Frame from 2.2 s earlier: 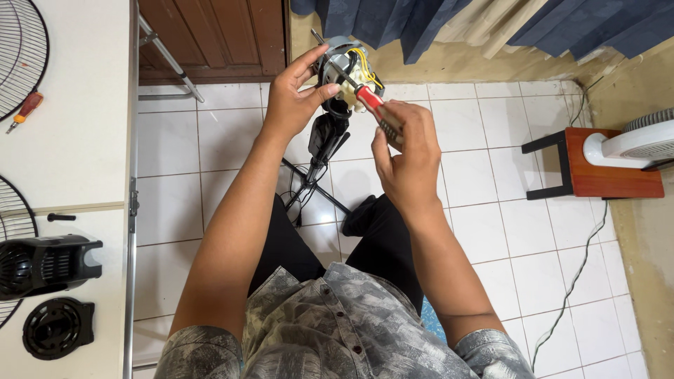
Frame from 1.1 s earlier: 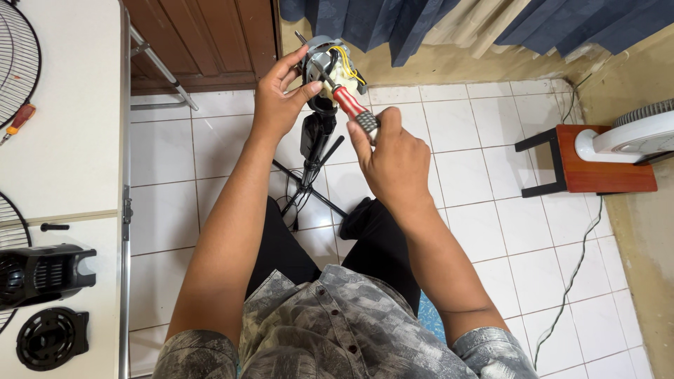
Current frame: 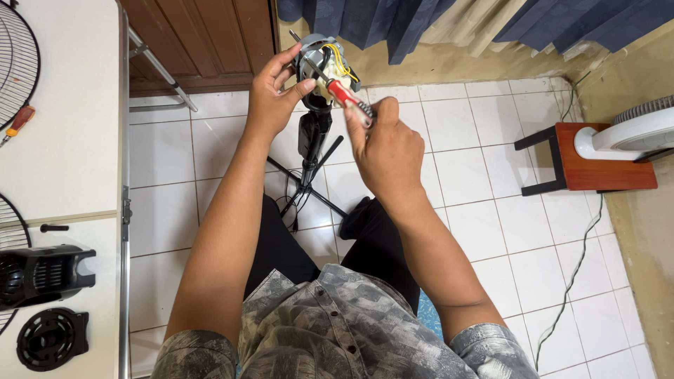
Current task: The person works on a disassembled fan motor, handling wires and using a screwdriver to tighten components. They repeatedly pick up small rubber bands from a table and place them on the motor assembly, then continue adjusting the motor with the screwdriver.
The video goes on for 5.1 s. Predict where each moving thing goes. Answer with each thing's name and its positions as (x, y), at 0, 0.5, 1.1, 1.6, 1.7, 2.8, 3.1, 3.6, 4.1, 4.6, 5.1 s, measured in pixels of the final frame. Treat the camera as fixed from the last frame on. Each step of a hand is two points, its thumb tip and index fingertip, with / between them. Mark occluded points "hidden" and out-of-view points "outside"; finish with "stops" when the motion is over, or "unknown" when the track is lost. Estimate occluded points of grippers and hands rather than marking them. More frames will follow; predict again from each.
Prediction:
red-and-white striped screwdriver: (339, 92) (337, 96) (335, 94) (333, 99) (333, 100) (341, 96) (360, 135) (336, 146) (329, 133) stops
left hand: (315, 85)/(301, 46) (313, 85)/(301, 46) (314, 85)/(300, 46) (314, 85)/(302, 46) (315, 85)/(302, 45) (313, 83)/(299, 44) (308, 82)/(289, 46) (295, 84)/(294, 66) (294, 88)/(298, 77) stops
right hand: (347, 111)/(374, 112) (339, 122)/(369, 113) (339, 124)/(371, 95) (332, 124)/(352, 110) (333, 120)/(352, 111) (341, 120)/(360, 109) (363, 155)/(379, 143) (336, 167)/(352, 152) (328, 157)/(345, 142) (327, 155)/(343, 140) (325, 152)/(345, 141)

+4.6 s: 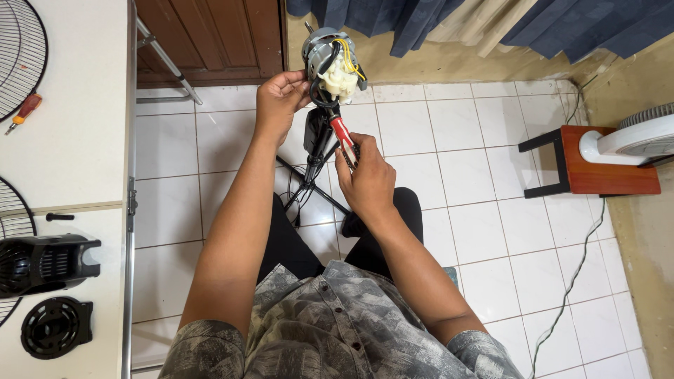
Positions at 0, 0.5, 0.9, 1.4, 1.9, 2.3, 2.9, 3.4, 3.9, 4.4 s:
red-and-white striped screwdriver: (339, 128) (338, 127) (336, 128) (341, 122) (345, 124) (351, 123) (351, 116) (359, 118) stops
fan motor on black stand: (332, 71) (334, 70) (334, 71) (335, 69) (334, 70) (335, 72) (312, 74) (324, 73) (328, 71) (332, 72)
left hand: (305, 84)/(309, 73) (307, 84)/(309, 73) (297, 73)/(306, 76) (317, 103)/(309, 71) (335, 115)/(312, 71) (339, 115)/(312, 76) (329, 111)/(291, 84) (288, 85)/(297, 89) (302, 87)/(307, 85) (305, 89)/(307, 88)
right hand: (337, 151)/(354, 136) (336, 148)/(355, 137) (337, 159)/(359, 139) (343, 144)/(358, 137) (347, 141)/(363, 134) (353, 140)/(368, 133) (366, 136)/(383, 107) (372, 133)/(388, 118) (386, 120)/(388, 112) (381, 130)/(392, 127)

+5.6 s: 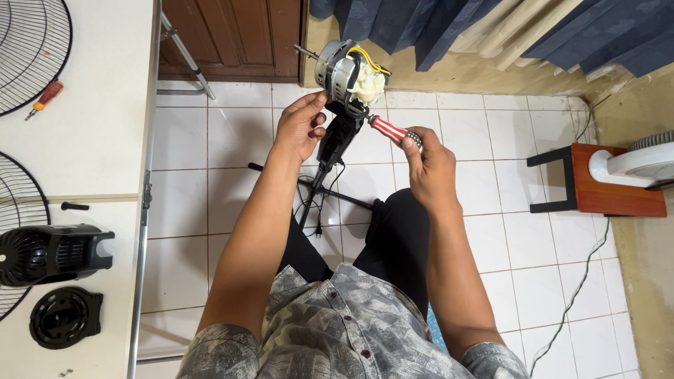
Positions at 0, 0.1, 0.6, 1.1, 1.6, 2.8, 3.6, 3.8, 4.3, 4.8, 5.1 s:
red-and-white striped screwdriver: (384, 126) (384, 124) (382, 127) (383, 126) (384, 130) (381, 130) (374, 130) (371, 131) (397, 126) (406, 124) (401, 129)
fan motor on black stand: (350, 80) (349, 79) (347, 80) (348, 80) (348, 81) (348, 77) (341, 77) (342, 77) (355, 81) (364, 81) (364, 82)
left hand: (322, 96)/(325, 95) (322, 95)/(324, 94) (319, 96)/(321, 95) (320, 99)/(323, 92) (335, 105)/(323, 91) (329, 96)/(324, 89) (321, 94)/(317, 87) (321, 94)/(318, 87) (338, 101)/(332, 96) (346, 101)/(340, 96) (345, 102)/(340, 98)
right hand: (402, 138)/(407, 133) (401, 142)/(407, 131) (395, 150)/(402, 131) (402, 141)/(407, 127) (396, 149)/(414, 140) (406, 129)/(396, 148) (380, 161)/(407, 139) (380, 155)/(401, 148) (413, 142)/(432, 133) (421, 137)/(433, 137) (425, 127)/(420, 138)

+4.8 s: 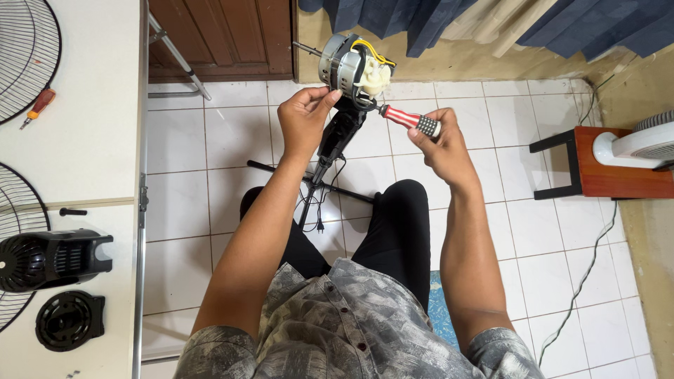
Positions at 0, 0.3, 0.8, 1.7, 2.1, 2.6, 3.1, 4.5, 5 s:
red-and-white striped screwdriver: (398, 116) (394, 121) (383, 123) (379, 125) (377, 122) (377, 120) (376, 125) (394, 138) (378, 128)
fan motor on black stand: (354, 74) (354, 75) (343, 79) (341, 77) (340, 74) (338, 75) (339, 76) (320, 72) (297, 60)
left hand: (337, 94)/(330, 90) (336, 95)/(331, 92) (314, 96)/(321, 93) (314, 96)/(319, 93) (312, 93)/(316, 90) (310, 94)/(314, 91) (311, 94)/(315, 92) (338, 118)/(327, 93) (322, 112)/(305, 74)
right hand: (413, 128)/(426, 127) (418, 118)/(413, 129) (402, 127)/(406, 136) (395, 138)/(407, 134) (391, 142)/(403, 126) (392, 137)/(400, 129) (382, 149)/(405, 126) (398, 162)/(406, 146) (380, 152)/(390, 132)

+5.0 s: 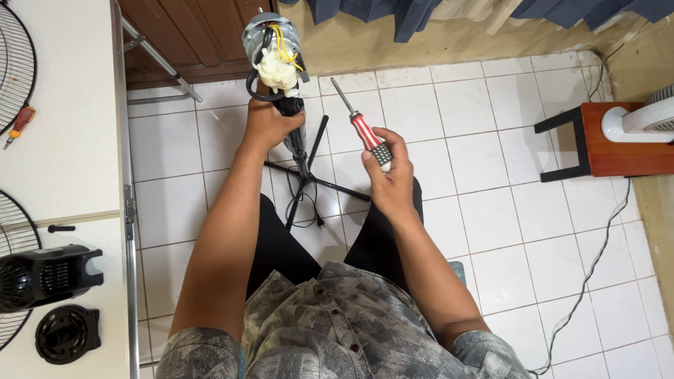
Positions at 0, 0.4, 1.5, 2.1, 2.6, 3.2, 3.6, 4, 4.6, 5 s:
red-and-white striped screwdriver: (361, 126) (338, 114) (338, 115) (352, 124) (355, 133) (337, 147) (293, 134) (267, 139) (260, 124) (258, 122)
fan motor on black stand: (273, 60) (281, 58) (268, 59) (295, 58) (296, 60) stops
left hand: (306, 111)/(285, 73) (310, 115)/(294, 80) (290, 110)/(281, 99) (297, 105)/(295, 80) (290, 107)/(288, 77) (311, 135)/(291, 116) (301, 138)/(300, 123) (279, 142)/(271, 123) (268, 133)/(261, 114) (265, 131)/(261, 112)
right hand: (365, 152)/(374, 130) (341, 136)/(348, 116) (345, 145)/(352, 117) (358, 154)/(367, 126) (361, 165)/(368, 135) (340, 177)/(342, 150) (321, 161)/(321, 136) (334, 85)/(327, 86) (327, 85)/(323, 88) (327, 86)/(323, 87)

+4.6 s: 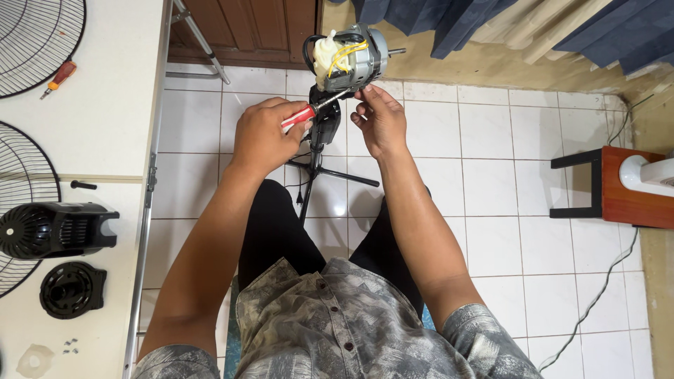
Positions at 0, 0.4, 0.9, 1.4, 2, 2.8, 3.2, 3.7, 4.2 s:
red-and-white striped screwdriver: (301, 115) (300, 113) (300, 111) (301, 105) (301, 95) (303, 97) (301, 96) (301, 98) (305, 103)
left hand: (307, 125)/(304, 106) (306, 122)/(305, 104) (305, 120)/(305, 103) (305, 115)/(306, 100) (294, 104)/(284, 92) (294, 104)/(283, 97) (306, 102)/(287, 86) (299, 112)/(287, 85) (296, 110)/(292, 99)

